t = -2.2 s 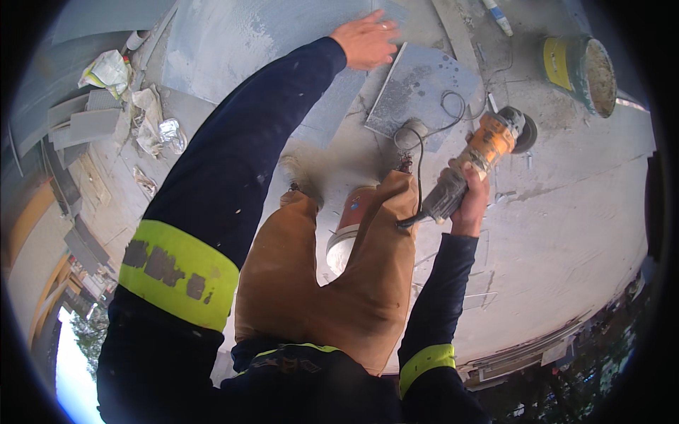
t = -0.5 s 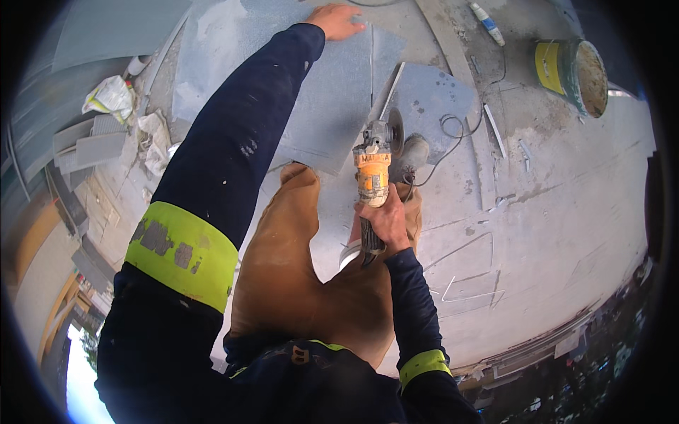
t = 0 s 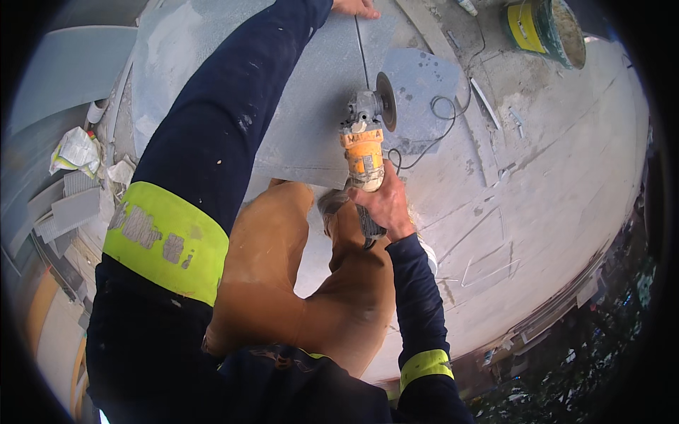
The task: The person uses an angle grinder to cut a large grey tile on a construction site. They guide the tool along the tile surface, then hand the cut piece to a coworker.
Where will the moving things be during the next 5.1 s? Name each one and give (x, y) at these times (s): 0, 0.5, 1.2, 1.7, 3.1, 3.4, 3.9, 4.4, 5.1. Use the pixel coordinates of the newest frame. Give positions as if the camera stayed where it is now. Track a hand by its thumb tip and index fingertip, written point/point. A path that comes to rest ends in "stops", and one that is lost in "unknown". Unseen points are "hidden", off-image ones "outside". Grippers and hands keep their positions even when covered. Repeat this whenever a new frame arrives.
orange angle grinder: (364, 155) (359, 143) (357, 137) (356, 131) (354, 131) (356, 133) stops
left hand: (371, 17)/(366, 12) (379, 21)/(368, 18) (376, 16)/(370, 13) (379, 18)/(367, 12) (380, 21)/(367, 12) (384, 25)/(370, 13) (384, 23)/(373, 15) (385, 24)/(370, 13) (384, 23)/(379, 18)
right hand: (350, 189)/(370, 170) (345, 179)/(365, 159) (344, 173)/(364, 153) (342, 165)/(362, 150) (341, 164)/(360, 149) (341, 166)/(361, 150) (343, 171)/(360, 153) (344, 167)/(361, 149) (345, 172)/(362, 153)

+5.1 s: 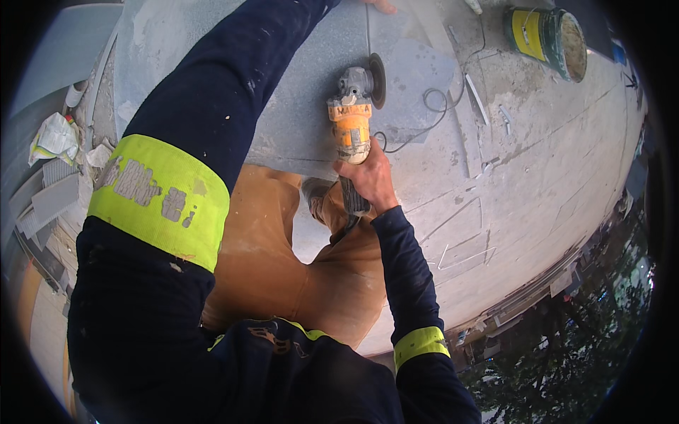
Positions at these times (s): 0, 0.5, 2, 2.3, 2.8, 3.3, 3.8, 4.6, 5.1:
orange angle grinder: (352, 129) (350, 133) (348, 139) (384, 165) (486, 221) (603, 264) hidden hidden hidden
triangular grey tile piece: (386, 34) (386, 34) (383, 20) outside outside hidden hidden hidden hidden
left hand: (388, 14)/(381, 7) (385, 12)/(374, 3) outside outside (361, 16)/outside unknown
right hand: (337, 164)/(354, 144) (336, 165)/(354, 149) (333, 172)/(353, 155) (359, 194)/(375, 168) (466, 256)/(454, 224) (586, 312)/(576, 268) (622, 336)/(630, 313) unknown

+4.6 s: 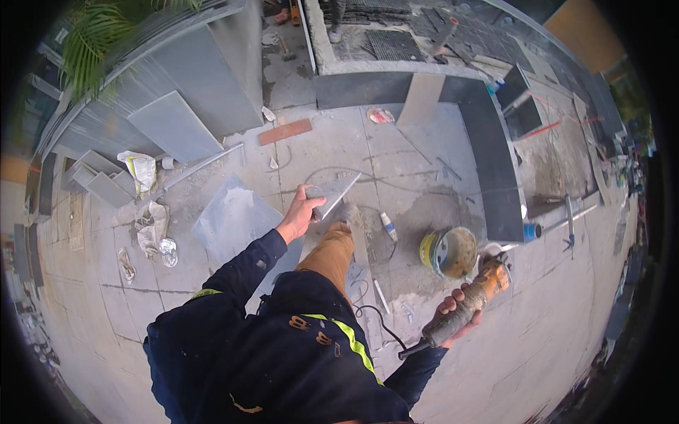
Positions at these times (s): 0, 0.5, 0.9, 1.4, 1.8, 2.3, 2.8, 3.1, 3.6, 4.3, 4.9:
orange angle grinder: (474, 298) (514, 173) (476, 111) (456, 96) (458, 96) (448, 83) (438, 69) (435, 64) (436, 58) (438, 52) (441, 49)
triangular grey tile piece: (332, 195) (293, 82) (300, 47) (328, 21) (357, 6) outside outside stops
left hand: (322, 199)/(314, 187) (295, 92)/(290, 92) (301, 52)/(298, 56) (331, 27)/(322, 29) (359, 9)/(350, 11) outside outside outside outside outside outside
right hand: (479, 313)/(466, 285) (524, 176)/(508, 163) (486, 110)/(469, 103) (465, 93)/(451, 91) (465, 95)/(452, 92) (455, 80)/(441, 77) (446, 67)/(434, 67) (444, 62)/(431, 62) (444, 56)/(431, 57) (444, 50)/(432, 52) (446, 46)/(436, 50)

